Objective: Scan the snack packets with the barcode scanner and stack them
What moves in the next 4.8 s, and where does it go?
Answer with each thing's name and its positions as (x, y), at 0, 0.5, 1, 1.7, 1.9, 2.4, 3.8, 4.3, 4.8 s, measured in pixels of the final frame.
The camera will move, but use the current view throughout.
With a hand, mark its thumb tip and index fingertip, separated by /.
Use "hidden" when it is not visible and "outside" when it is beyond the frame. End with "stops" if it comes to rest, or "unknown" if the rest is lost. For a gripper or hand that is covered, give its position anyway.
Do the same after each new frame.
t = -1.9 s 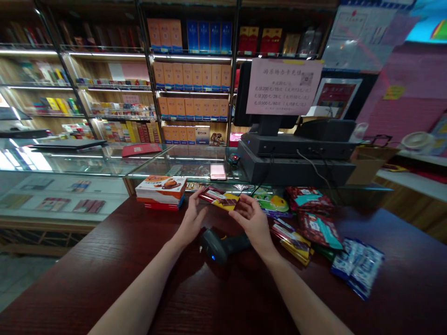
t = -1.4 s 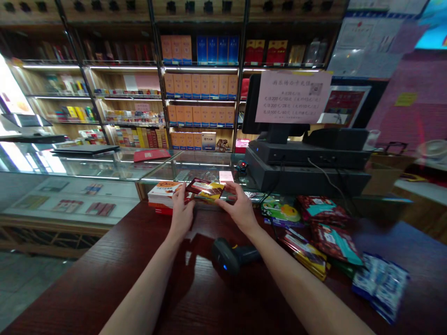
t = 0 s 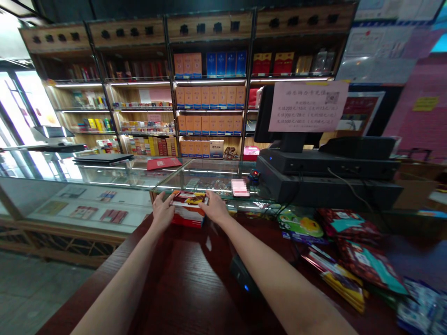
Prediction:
brown and yellow snack packet: (334, 273) (334, 273) (334, 273) (334, 273) hidden hidden (307, 253) (289, 234) (249, 223)
left hand: (171, 207)/(175, 194) (171, 202)/(174, 192) (195, 205)/(200, 208) (245, 221)/(251, 220) (258, 229)/(264, 225) (301, 261)/(299, 236) (292, 259)/(294, 236) (271, 239)/(275, 217) (238, 231)/(237, 209)
right hand: (200, 204)/(204, 193) (208, 203)/(208, 191) (235, 210)/(230, 204) (284, 231)/(277, 223) (295, 235)/(287, 226) (317, 252)/(309, 242) (327, 279)/(321, 243) (304, 253)/(300, 223) (264, 237)/(262, 213)

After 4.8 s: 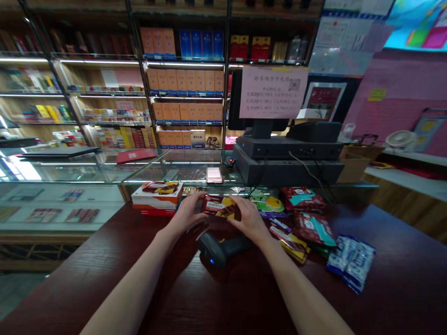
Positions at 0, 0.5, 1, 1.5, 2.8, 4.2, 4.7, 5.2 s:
brown and yellow snack packet: (219, 207) (216, 210) (217, 210) (217, 208) (221, 211) (206, 202) (205, 200) (202, 198)
black handheld barcode scanner: (221, 249) (221, 249) (221, 249) (221, 249) (221, 249) (220, 251) (226, 218) (227, 223)
left hand: (207, 214)/(207, 194) (202, 220)/(203, 197) (203, 216)/(207, 201) (198, 208)/(202, 202) (207, 217)/(207, 197) (195, 210)/(192, 193) (193, 209)/(190, 193) (191, 208)/(187, 192)
right hand: (231, 217)/(229, 195) (229, 219)/(225, 198) (227, 220)/(227, 199) (225, 215)/(228, 205) (235, 201)/(231, 210) (233, 258)/(220, 239) (230, 231)/(227, 216) (233, 236)/(229, 222)

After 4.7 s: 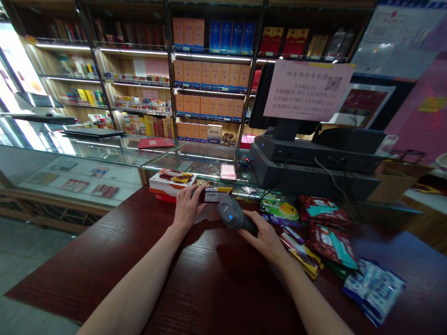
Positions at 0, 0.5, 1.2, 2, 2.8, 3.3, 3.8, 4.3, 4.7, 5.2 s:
brown and yellow snack packet: (217, 195) (214, 192) (215, 193) (222, 198) (231, 203) (236, 200) (236, 200) (222, 188) (200, 178) (177, 175)
black handheld barcode scanner: (236, 216) (237, 221) (228, 238) (225, 242) stops
left hand: (204, 202)/(204, 185) (202, 200)/(200, 184) (203, 200)/(200, 184) (208, 203)/(209, 187) (213, 204)/(220, 187) (219, 204)/(217, 188) (219, 202)/(213, 186) (205, 190)/(198, 180) (180, 180)/(176, 175) (159, 183)/(160, 172)
right hand: (240, 229)/(238, 214) (242, 235)/(240, 221) (237, 251)/(231, 225) (249, 214)/(243, 208) (251, 208)/(246, 205) (253, 207)/(251, 203) (250, 210)/(253, 199) (236, 201)/(241, 184) (213, 187)/(217, 172) (188, 184)/(195, 166)

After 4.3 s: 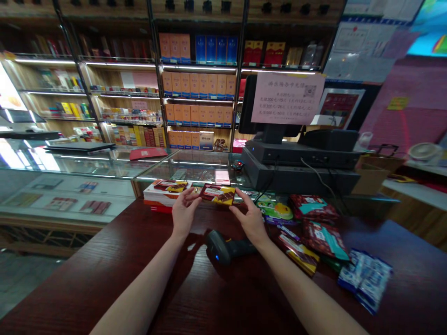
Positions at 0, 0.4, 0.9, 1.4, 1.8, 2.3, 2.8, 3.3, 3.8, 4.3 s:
brown and yellow snack packet: (218, 195) (196, 186) (173, 185) stops
left hand: (201, 198)/(194, 189) (176, 189)/(171, 186) (155, 194)/(155, 183) (151, 200)/(151, 185) (151, 200)/(151, 186) (149, 200)/(150, 186) (149, 199)/(149, 184) (168, 202)/(173, 188) (201, 202)/(208, 196) (234, 208)/(241, 204)
right hand: (232, 206)/(236, 189) (208, 194)/(212, 179) (184, 193)/(190, 175) (181, 194)/(185, 175) (183, 197)/(185, 176) (181, 198)/(183, 178) (187, 197)/(189, 178) (208, 203)/(207, 184) (236, 214)/(234, 195) (264, 221)/(260, 204)

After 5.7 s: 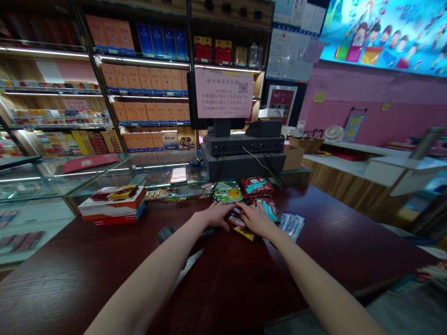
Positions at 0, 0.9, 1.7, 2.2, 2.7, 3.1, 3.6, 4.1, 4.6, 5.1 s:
brown and yellow snack packet: hidden (223, 210) (177, 204) (171, 205) (175, 202) (176, 207) (169, 204) (162, 204) stops
black handheld barcode scanner: (178, 237) (178, 237) (178, 237) (178, 237) (178, 237) (178, 237) (178, 237) (185, 242) (182, 237) (186, 220)
left hand: (229, 230)/(239, 208) (208, 216)/(218, 192) (170, 211)/(167, 187) (160, 210)/(154, 198) (162, 214)/(154, 193) (163, 215)/(159, 194) (157, 214)/(152, 197) (151, 214)/(145, 197) stops
right hand: (243, 214)/(235, 204) (231, 224)/(229, 198) (192, 213)/(193, 189) (184, 212)/(188, 194) (188, 199)/(190, 203) (189, 199)/(191, 205) (188, 206)/(190, 202) (195, 251)/(185, 225) (192, 241)/(179, 228) (191, 230)/(183, 214)

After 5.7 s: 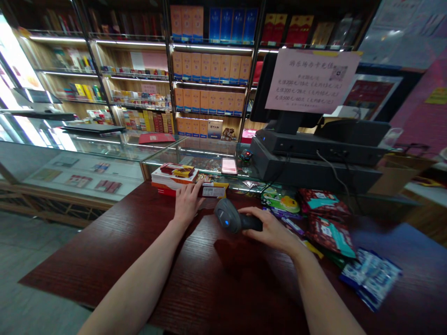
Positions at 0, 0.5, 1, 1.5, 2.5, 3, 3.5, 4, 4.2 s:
brown and yellow snack packet: (214, 190) (213, 190) (214, 190) (218, 192) (229, 200) (230, 201) (230, 197) stops
black handheld barcode scanner: (234, 219) (234, 220) (228, 232) stops
left hand: (203, 197)/(202, 180) (203, 197)/(202, 180) (203, 197)/(202, 180) (206, 198)/(206, 180) (214, 205)/(218, 187) (215, 205)/(219, 183) (215, 203)/(212, 185) (214, 193)/(211, 193) (215, 194)/(213, 194)
right hand: (246, 231)/(238, 215) (246, 233)/(238, 217) (241, 245)/(232, 219) (242, 217)/(238, 206) (242, 211)/(243, 196) (241, 210)/(242, 197) (241, 209)/(242, 194) (241, 204)/(241, 194) (244, 202)/(243, 196)

